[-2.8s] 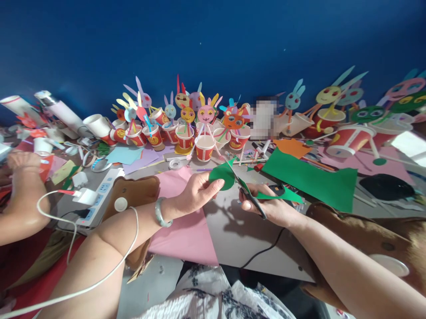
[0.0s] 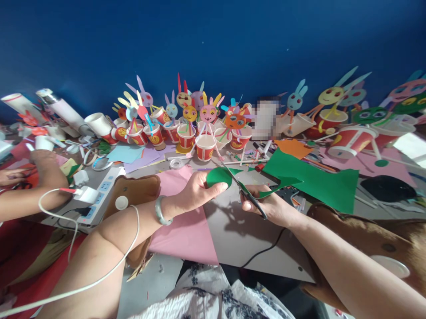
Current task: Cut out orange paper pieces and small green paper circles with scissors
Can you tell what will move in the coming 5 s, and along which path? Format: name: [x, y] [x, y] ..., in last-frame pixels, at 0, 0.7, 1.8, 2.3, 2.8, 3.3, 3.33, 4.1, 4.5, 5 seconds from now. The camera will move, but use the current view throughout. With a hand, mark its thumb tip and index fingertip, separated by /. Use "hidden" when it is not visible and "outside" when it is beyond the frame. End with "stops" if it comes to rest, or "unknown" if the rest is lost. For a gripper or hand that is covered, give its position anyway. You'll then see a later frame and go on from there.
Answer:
black-handled scissors: [242, 188] [242, 190] [242, 190] [243, 192] [243, 192] [242, 192] [242, 192] [248, 183] [243, 198] [245, 203]
green paper scrap: [273, 189] [262, 190] [255, 189] [256, 185] [257, 185] [257, 184] [257, 185] [279, 187] [269, 197] [246, 188]
larger green paper circle: [219, 178] [219, 181] [218, 182] [217, 182] [217, 184] [215, 183] [215, 183] [211, 196] [211, 202] [211, 202]
left hand: [228, 185]/[210, 191] [228, 186]/[211, 192] [223, 188]/[208, 192] [222, 187]/[207, 191] [220, 190]/[207, 192] [219, 188]/[207, 191] [219, 188]/[207, 191] [209, 200]/[203, 195] [230, 192]/[235, 170] [225, 172]/[229, 175]
right hand: [236, 206]/[249, 206] [238, 209]/[249, 205] [238, 211]/[247, 206] [238, 208]/[247, 208] [237, 208]/[252, 210] [236, 208]/[254, 206] [236, 208]/[254, 206] [239, 197]/[252, 197] [233, 209]/[250, 203] [235, 219]/[248, 212]

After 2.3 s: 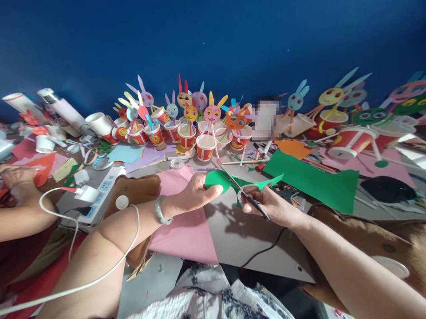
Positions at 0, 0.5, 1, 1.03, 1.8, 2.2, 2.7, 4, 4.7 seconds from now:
black-handled scissors: [243, 192] [243, 193] [242, 192] [242, 192] [248, 183] [243, 198] [245, 203] [269, 183] [247, 199]
green paper scrap: [256, 185] [257, 186] [258, 184] [258, 185] [279, 188] [269, 198] [246, 188] [242, 176] [233, 182]
larger green paper circle: [217, 182] [217, 184] [216, 183] [216, 183] [211, 196] [212, 201] stops
left hand: [222, 187]/[207, 191] [220, 190]/[207, 192] [219, 188]/[207, 191] [219, 188]/[207, 191] [209, 200]/[203, 195] [230, 192]/[236, 170] [225, 172]/[229, 175] [229, 176]/[227, 184] [244, 199]/[247, 191]
right hand: [238, 208]/[248, 208] [237, 208]/[252, 210] [236, 208]/[254, 206] [236, 208]/[254, 206] [239, 198]/[252, 197] [233, 209]/[250, 203] [235, 219]/[248, 212] [238, 192]/[251, 192] [250, 196]/[249, 202]

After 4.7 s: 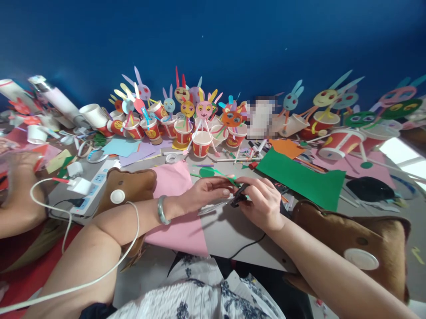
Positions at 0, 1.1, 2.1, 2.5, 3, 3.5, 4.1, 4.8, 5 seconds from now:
black-handled scissors: [238, 194] [254, 173] [268, 173] [268, 177] [230, 189] stops
green paper scrap: [225, 177] [214, 168] [222, 173] [215, 160] [213, 154] [218, 159] [223, 168] stops
left hand: [234, 194]/[238, 187] [218, 171]/[225, 170] [219, 179]/[213, 178] [213, 162]/[212, 168] [209, 155]/[211, 162] [214, 163]/[216, 172] [222, 170]/[222, 183] stops
right hand: [241, 191]/[240, 196] [232, 181]/[239, 179] [239, 179]/[251, 183] [241, 186]/[244, 190] [218, 198]/[229, 206] [220, 196]/[228, 204] stops

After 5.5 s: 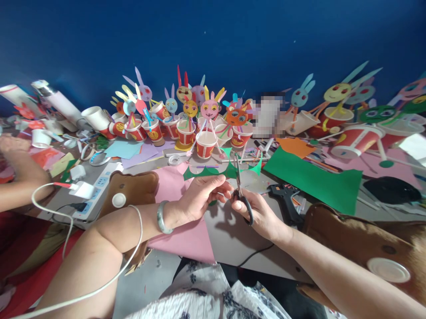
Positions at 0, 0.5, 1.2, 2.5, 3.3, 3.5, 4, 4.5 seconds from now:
green paper scrap: [230, 170] [227, 172] [227, 172] [226, 172] [223, 172] [223, 173] [220, 173] [219, 174]
left hand: [229, 173]/[229, 189] [229, 179]/[227, 189] [228, 176]/[224, 189] [226, 175]/[220, 190] [225, 174]/[218, 188] [224, 173]/[218, 184] [228, 178]/[218, 191] [228, 179]/[215, 191]
right hand: [232, 201]/[239, 208] [230, 204]/[240, 210] [233, 205]/[238, 211] [232, 203]/[242, 208] [229, 206]/[243, 211] [230, 204]/[243, 214] [229, 208]/[242, 211] [229, 209]/[242, 213]

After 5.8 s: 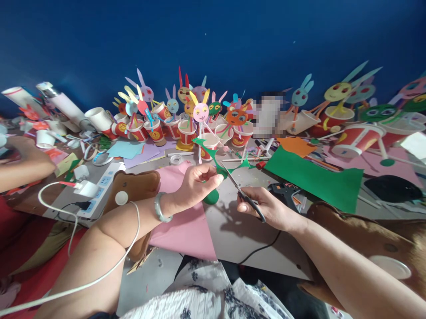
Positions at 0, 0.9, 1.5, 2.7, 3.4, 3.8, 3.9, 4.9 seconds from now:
green paper scrap: [217, 163] [216, 162] [218, 162] [221, 159] [231, 157] [234, 156] stops

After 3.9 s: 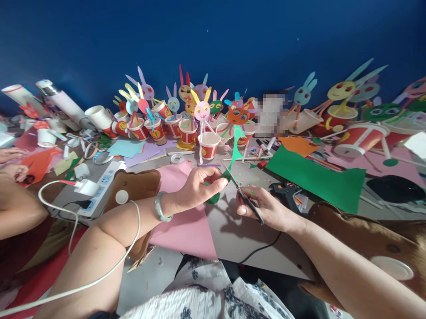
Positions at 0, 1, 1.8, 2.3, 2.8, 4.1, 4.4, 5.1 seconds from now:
black-handled scissors: [241, 192] [243, 193] [240, 192] [242, 192] [243, 193] [244, 194] [243, 192] [249, 183]
green paper scrap: [236, 155] [237, 157] [242, 161] [243, 162] [253, 168] [260, 174] [258, 177] [259, 164]
left hand: [228, 181]/[217, 187] [226, 180]/[217, 187] [229, 181]/[216, 189] [229, 180]/[215, 187] [227, 180]/[216, 186] [224, 180]/[214, 185] [224, 177]/[213, 182] [226, 172]/[215, 181]
right hand: [235, 208]/[245, 211] [234, 208]/[249, 209] [232, 208]/[245, 208] [233, 204]/[248, 208] [233, 208]/[247, 208] [234, 206]/[250, 209] [235, 204]/[251, 209] [240, 190]/[252, 204]

